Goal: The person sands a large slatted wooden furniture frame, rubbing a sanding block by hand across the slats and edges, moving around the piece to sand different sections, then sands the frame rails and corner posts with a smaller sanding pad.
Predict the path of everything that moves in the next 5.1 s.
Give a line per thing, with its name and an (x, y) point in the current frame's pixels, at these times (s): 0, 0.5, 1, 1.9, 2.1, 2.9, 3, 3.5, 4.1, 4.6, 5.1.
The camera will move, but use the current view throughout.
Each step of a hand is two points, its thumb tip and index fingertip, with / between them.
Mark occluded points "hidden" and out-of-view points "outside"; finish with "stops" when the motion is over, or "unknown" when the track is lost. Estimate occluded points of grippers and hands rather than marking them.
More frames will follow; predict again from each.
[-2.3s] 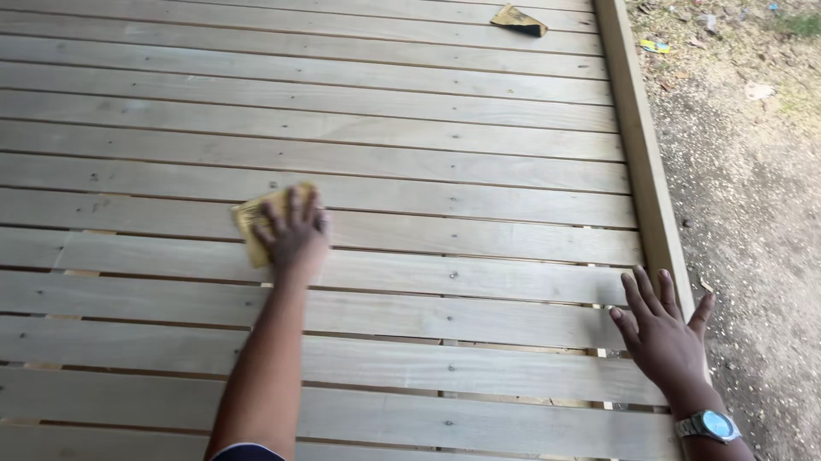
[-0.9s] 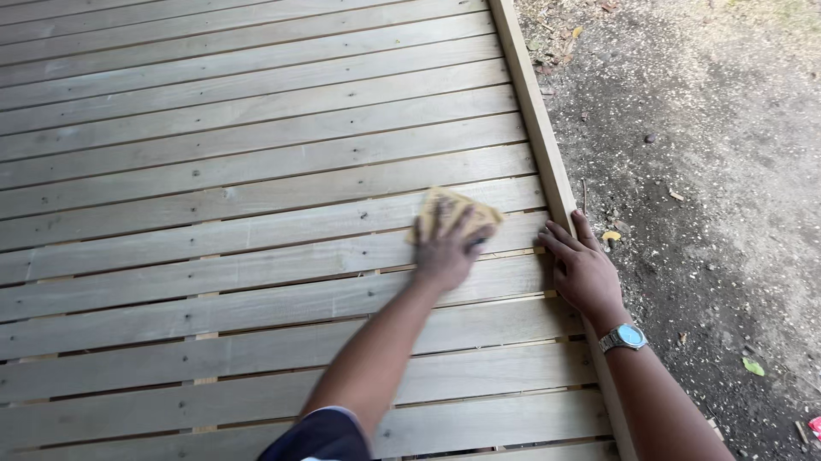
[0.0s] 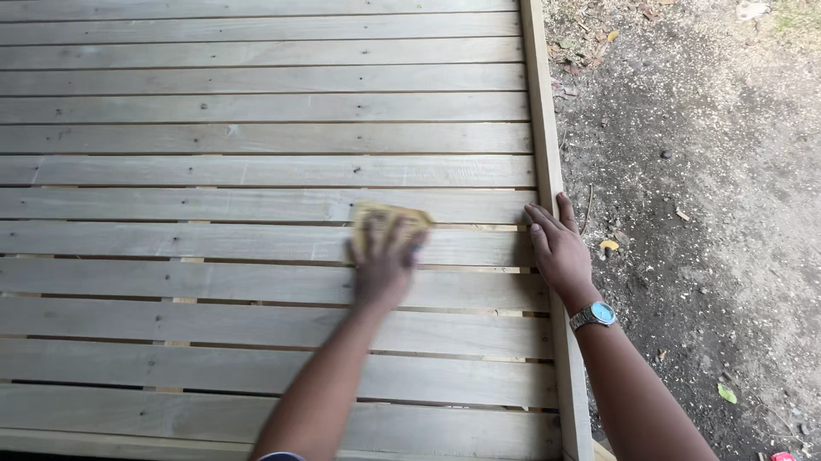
yellow-backed sandpaper sheet: (390, 232) (374, 239) (440, 225) (463, 223) (387, 222) (332, 216) (285, 213) (484, 259) (477, 303) (224, 306) (493, 316)
left hand: (414, 254)/(421, 230) (422, 211)/(419, 213) (497, 245)/(485, 213) (487, 228)/(488, 225) (410, 221)/(415, 212) (355, 232)/(360, 209) (320, 231)/(322, 202) (512, 298)/(526, 278) (493, 344)/(514, 328) (260, 321)/(264, 300) (526, 325)/(534, 313)
right hand: (536, 225)/(530, 206) (546, 218)/(541, 203) (546, 216)/(542, 202) (536, 215)/(533, 201) (537, 211)/(536, 200) (537, 211)/(536, 197) (540, 211)/(540, 198) (537, 211)/(534, 197) (541, 327)/(546, 295) (546, 358)/(547, 324) (548, 357)/(550, 325)

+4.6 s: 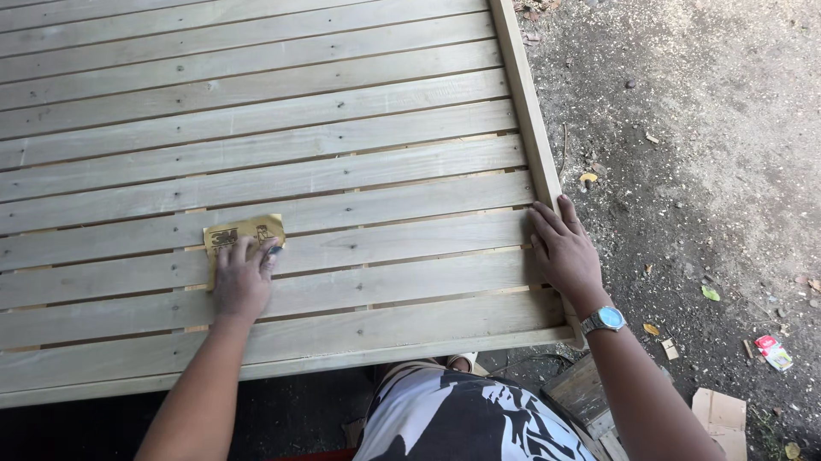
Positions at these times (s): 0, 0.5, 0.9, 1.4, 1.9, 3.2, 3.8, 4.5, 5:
yellow-backed sandpaper sheet: (242, 247) (485, 219) (269, 244) (489, 243) (377, 251) (401, 285) (420, 283) (505, 269) (397, 313)
left hand: (278, 257)/(278, 239) (514, 220)/(520, 209) (305, 245)/(303, 236) (518, 269)/(526, 253) (408, 278)/(419, 264) (439, 307)/(439, 302) (457, 305)/(460, 299) (507, 316)/(541, 288) (404, 348)/(425, 316)
right hand: (534, 236)/(531, 209) (536, 238)/(534, 211) (540, 236)/(532, 211) (544, 245)/(534, 216) (522, 305)/(534, 276) (487, 305)/(517, 278) (489, 311)/(518, 280) (499, 307)/(529, 277) (530, 320)/(536, 284)

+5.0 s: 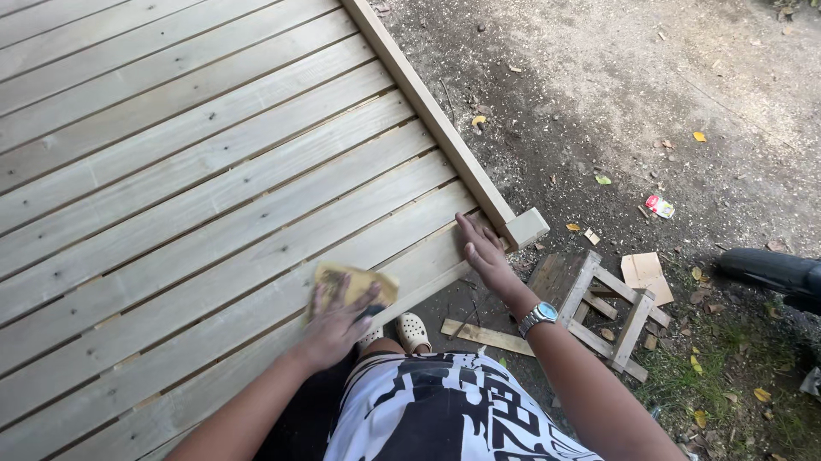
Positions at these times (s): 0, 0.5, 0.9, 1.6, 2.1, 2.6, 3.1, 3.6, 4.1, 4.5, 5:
yellow-backed sandpaper sheet: (351, 293) (362, 283) (225, 361) (122, 408) (273, 317) (63, 427) (182, 323) (192, 314) (35, 399) (59, 341) (220, 284)
left hand: (370, 321)/(378, 285) (379, 306)/(384, 290) (256, 385)/(255, 353) (147, 435)/(168, 399) (291, 350)/(309, 315) outside/(115, 433) (198, 357)/(213, 325) (210, 306)/(210, 303) (81, 376)/(86, 365) (69, 363)/(74, 356) (261, 287)/(264, 269)
right hand: (468, 245)/(461, 215) (452, 250)/(452, 223) (434, 265)/(429, 237) (422, 249)/(437, 214) (323, 290)/(334, 257) (322, 284)/(337, 248) (330, 280)/(337, 245) (329, 280)/(338, 245) (327, 281)/(336, 245) (325, 282)/(334, 247) (321, 284)/(331, 247)

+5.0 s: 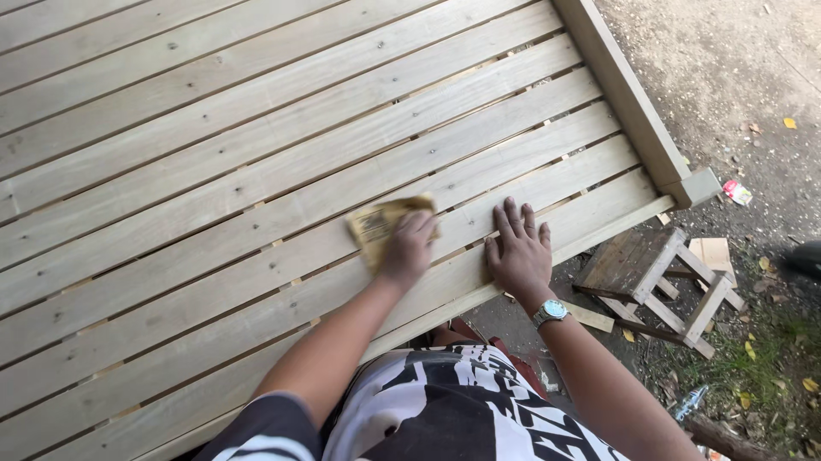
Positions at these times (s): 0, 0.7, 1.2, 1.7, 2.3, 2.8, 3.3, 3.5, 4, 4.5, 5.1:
yellow-backed sandpaper sheet: (390, 229) (401, 228) (296, 300) (507, 206) (414, 260) (500, 209) (176, 329) (245, 272) (317, 179) (352, 149) (149, 239)
left hand: (428, 237)/(434, 219) (437, 264)/(446, 222) (336, 334)/(351, 310) (519, 253)/(542, 220) (444, 295)/(457, 276) (531, 247)/(541, 230) (227, 356)/(234, 321) (286, 298)/(298, 267) (342, 209)/(350, 173) (378, 162)/(384, 149) (172, 245)/(152, 217)
right hand: (489, 239)/(500, 204) (491, 240)/(502, 205) (486, 237)/(500, 204) (499, 238)/(507, 204) (538, 227)/(554, 187) (537, 229)/(558, 187) (407, 284)/(419, 235) (408, 280)/(421, 231) (415, 274)/(435, 228) (412, 278)/(435, 229) (428, 264)/(452, 219)

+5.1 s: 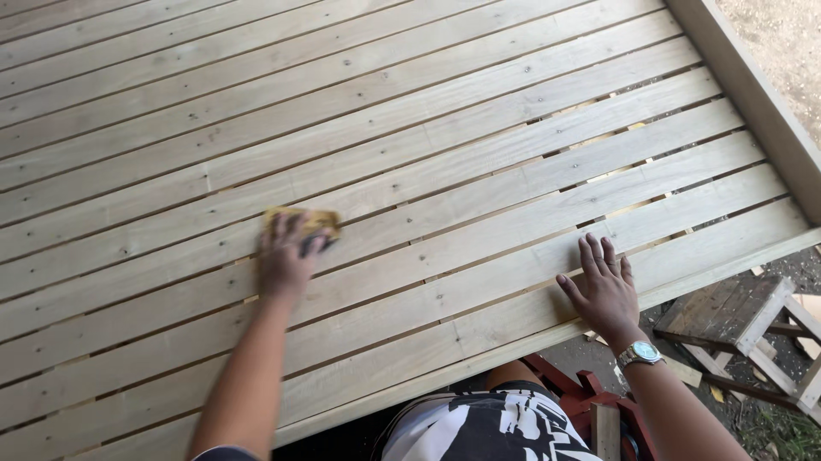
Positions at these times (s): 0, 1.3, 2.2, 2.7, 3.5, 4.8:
yellow-backed sandpaper sheet: (301, 232) (617, 291) (767, 231) (750, 233) (754, 235) (502, 331)
left hand: (320, 239)/(305, 213) (601, 329)/(651, 307) (776, 260)/outside (787, 258)/(803, 220) (776, 260)/outside (529, 339)/(559, 322)
right hand: (560, 279)/(586, 237) (672, 380)/(683, 357) outside outside outside (638, 321)/(651, 288)

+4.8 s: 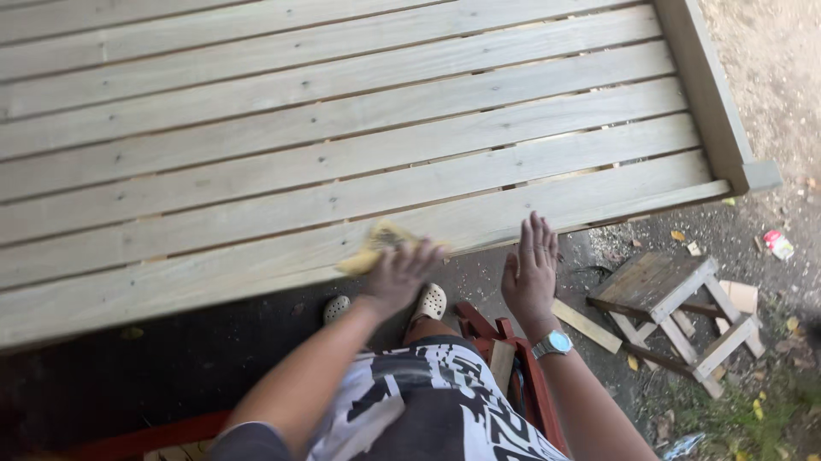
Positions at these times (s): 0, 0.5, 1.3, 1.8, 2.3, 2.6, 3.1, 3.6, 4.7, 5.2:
yellow-backed sandpaper sheet: (389, 251) (264, 269) (141, 300) (235, 275) outside (47, 326) (111, 299) outside outside outside
left hand: (418, 264)/(441, 246) (312, 295)/(324, 255) (179, 313)/(188, 279) (295, 291)/(280, 260) (13, 304)/(27, 312) (102, 295)/(120, 297) (150, 268)/(167, 268) outside outside outside
right hand: (515, 253)/(528, 219) (457, 268)/(456, 236) (393, 254)/(387, 220) (244, 269)/(230, 266) (203, 275)/(196, 269) (226, 269)/(222, 263) (156, 260)/(149, 257) (73, 255)/(71, 253) (62, 286)/(67, 280) (68, 283)/(68, 276)

